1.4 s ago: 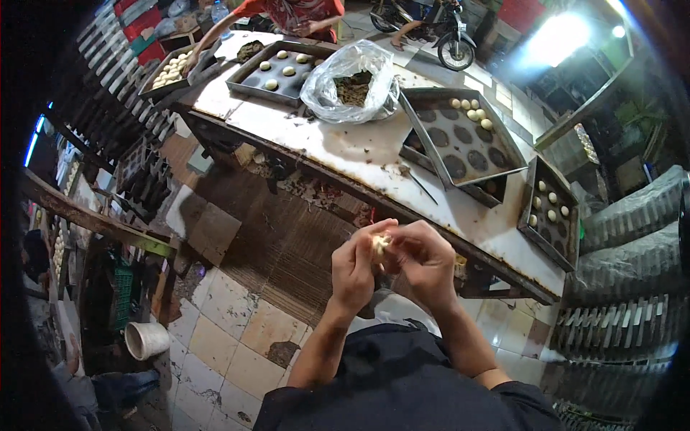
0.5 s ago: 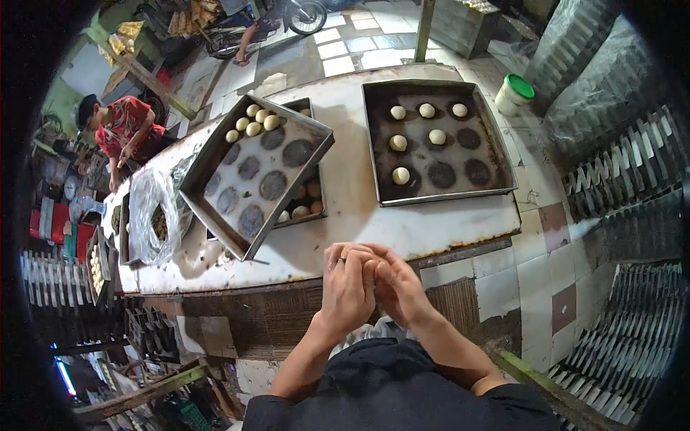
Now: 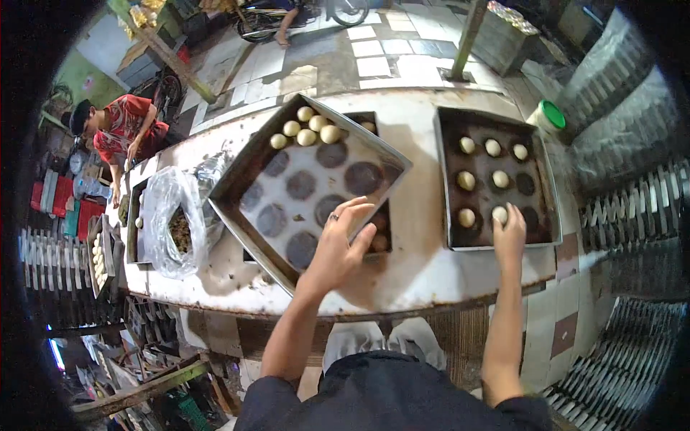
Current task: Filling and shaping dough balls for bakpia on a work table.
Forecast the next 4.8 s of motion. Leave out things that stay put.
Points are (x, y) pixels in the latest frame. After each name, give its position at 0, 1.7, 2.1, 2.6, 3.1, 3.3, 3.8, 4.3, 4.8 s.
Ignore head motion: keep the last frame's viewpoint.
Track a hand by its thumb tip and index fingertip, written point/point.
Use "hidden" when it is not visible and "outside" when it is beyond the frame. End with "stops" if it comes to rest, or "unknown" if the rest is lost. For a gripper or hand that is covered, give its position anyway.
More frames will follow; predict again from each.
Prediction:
pale dough ball: (306, 137) (175, 317) (173, 290) (235, 319) (385, 385) (434, 372) (478, 274) (523, 258) (523, 239)
pinch of brown-green filling: hidden hidden (204, 224) (232, 319) hidden hidden hidden hidden hidden
left hand: (370, 226)/(366, 204) (171, 315)/(177, 309) (167, 290)/(176, 284) (220, 311)/(237, 306) (389, 380)/(397, 359) (439, 380)/(440, 362) (480, 275)/(487, 262) (531, 238)/(529, 248) (540, 240)/(530, 211)
right hand: (495, 221)/(504, 207) (207, 223)/(210, 217) (201, 229)/(207, 224) (232, 334)/(228, 318) (390, 402)/(396, 394) (437, 376)/(447, 367) (484, 280)/(486, 270) (530, 252)/(530, 247) (533, 238)/(524, 224)

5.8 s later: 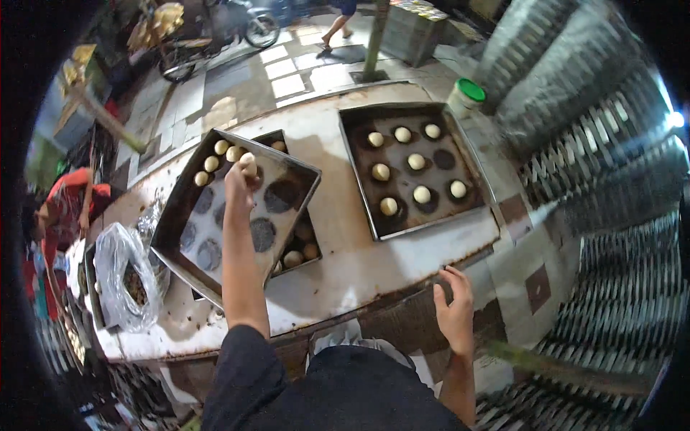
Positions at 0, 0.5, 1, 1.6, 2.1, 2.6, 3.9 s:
pale dough ball: (248, 163) (332, 348) (186, 356) (153, 333) (189, 335) (338, 383) (413, 252)
pinch of brown-green filling: hidden hidden hidden (165, 273) (175, 343) hidden hidden
left hand: (247, 158)/(251, 157) (335, 346)/(341, 337) (174, 356)/(181, 350) (139, 333)/(145, 329) (168, 336)/(180, 329) (325, 396)/(333, 378) (416, 236)/(415, 248)
right hand: (442, 286)/(446, 272) (343, 355)/(342, 346) (177, 318)/(175, 312) (163, 277)/(166, 266) (180, 345)/(173, 339) (344, 419)/(342, 407) (417, 246)/(416, 237)

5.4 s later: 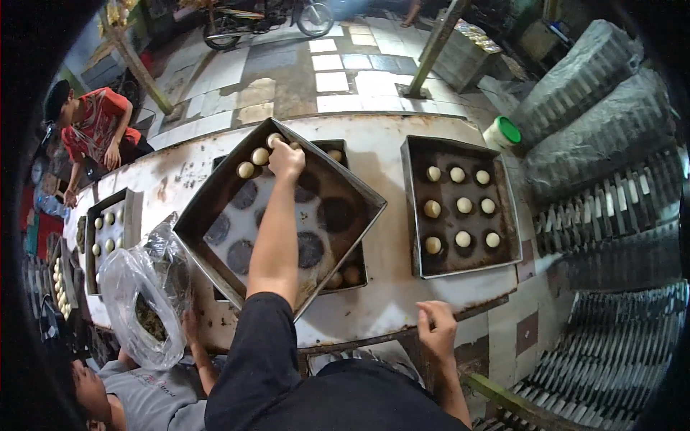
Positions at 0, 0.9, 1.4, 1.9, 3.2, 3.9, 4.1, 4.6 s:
pale dough ball: (293, 149) (412, 372) (407, 382) (340, 379) hidden hidden (388, 369) (319, 384)
left hand: (298, 143)/(282, 141) (400, 357)/(398, 348) (389, 364)/(395, 362) (335, 366)/(342, 363) (437, 378)/(452, 363) (439, 385)/(450, 370) (397, 373)/(381, 367) (330, 384)/(321, 375)
right hand: (425, 312)/(423, 304) (421, 366)/(419, 360) (419, 370)/(413, 359) (402, 398)/(407, 397) (422, 341)/(422, 344) (440, 355)/(436, 354) (421, 354)/(418, 355) (403, 386)/(405, 383)

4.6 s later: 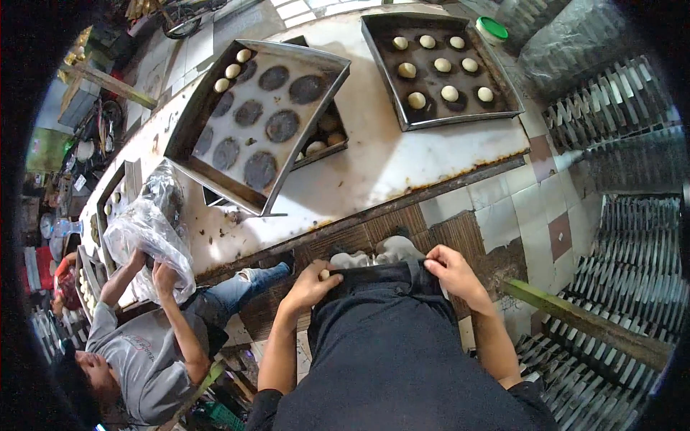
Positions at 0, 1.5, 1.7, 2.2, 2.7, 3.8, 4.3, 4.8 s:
pale dough ball: (325, 275) (348, 295) (359, 283) (388, 252) hidden hidden hidden hidden
left hand: (340, 278)/(331, 271) (359, 299)/(351, 295) (352, 298)/(341, 293) (401, 253)/(387, 251) (384, 322)/(383, 320) (335, 356)/(336, 356) (342, 344)/(342, 344) (277, 340)/(284, 338)
right hand: (424, 267)/(427, 265) (488, 245)/(486, 242) (483, 245)/(482, 243) (455, 229)/(454, 227) (484, 283)/(479, 281) (414, 299)/(420, 290) (413, 261)/(421, 261) (343, 248)/(348, 239)

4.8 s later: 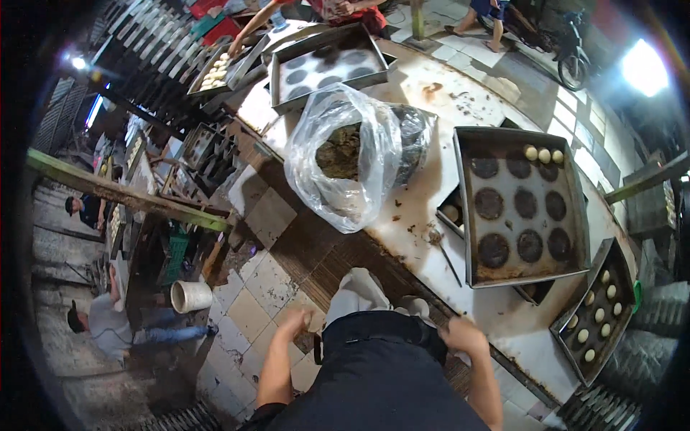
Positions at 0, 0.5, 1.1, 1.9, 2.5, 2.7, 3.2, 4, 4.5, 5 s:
pale dough ball: hidden (305, 258) (268, 222) (432, 310) (487, 355) (445, 322) (386, 256) (493, 221) (532, 207) (552, 196)
pinch of brown-green filling: hidden hidden (354, 147) (431, 310) hidden hidden hidden hidden hidden hidden
left hand: (312, 310)/(315, 312) (301, 258)/(312, 250) (266, 224)/(277, 213) (424, 296)/(440, 301) (483, 361)/(493, 345) (457, 313)/(464, 303) (385, 246)/(405, 243) (522, 309)/(514, 307) (517, 204)/(515, 167) (526, 168)/(526, 152)
right hand: (443, 335)/(449, 331) (341, 164)/(342, 156) (353, 168)/(351, 165) (440, 317)/(443, 310) (490, 372)/(500, 357) (448, 351)/(463, 335) (385, 266)/(392, 256) (517, 306)/(522, 291) (531, 217)/(539, 203) (542, 208)/(561, 198)

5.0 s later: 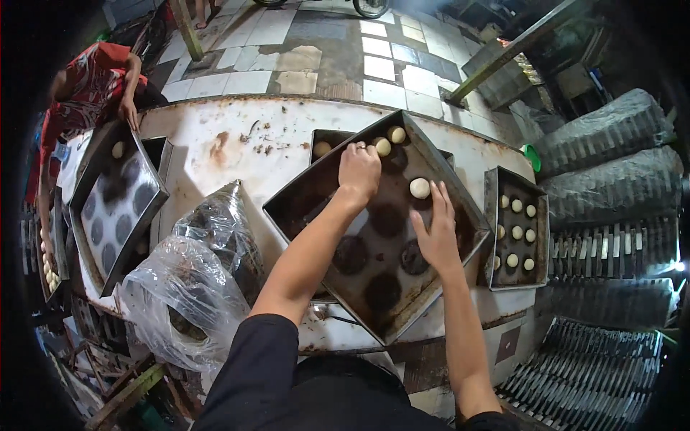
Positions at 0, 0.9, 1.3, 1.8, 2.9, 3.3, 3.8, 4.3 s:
pale dough ball: (362, 152) (307, 390) (200, 387) (185, 367) (418, 391) (378, 407) (287, 368) hidden
left hand: (376, 167)/(368, 147) (309, 379)/(322, 380) (191, 386)/(201, 382) (176, 364)/(188, 359) (413, 384)/(415, 369) (382, 415)/(386, 396) (287, 365)/(299, 355) (402, 333)/(397, 325)
right hand: (417, 216)/(435, 190) (312, 392)/(312, 383) (201, 327)/(189, 320) (214, 301)/(211, 292) (426, 404)/(432, 396) (386, 408)/(387, 401) (300, 381)/(297, 372) (402, 328)/(400, 304)

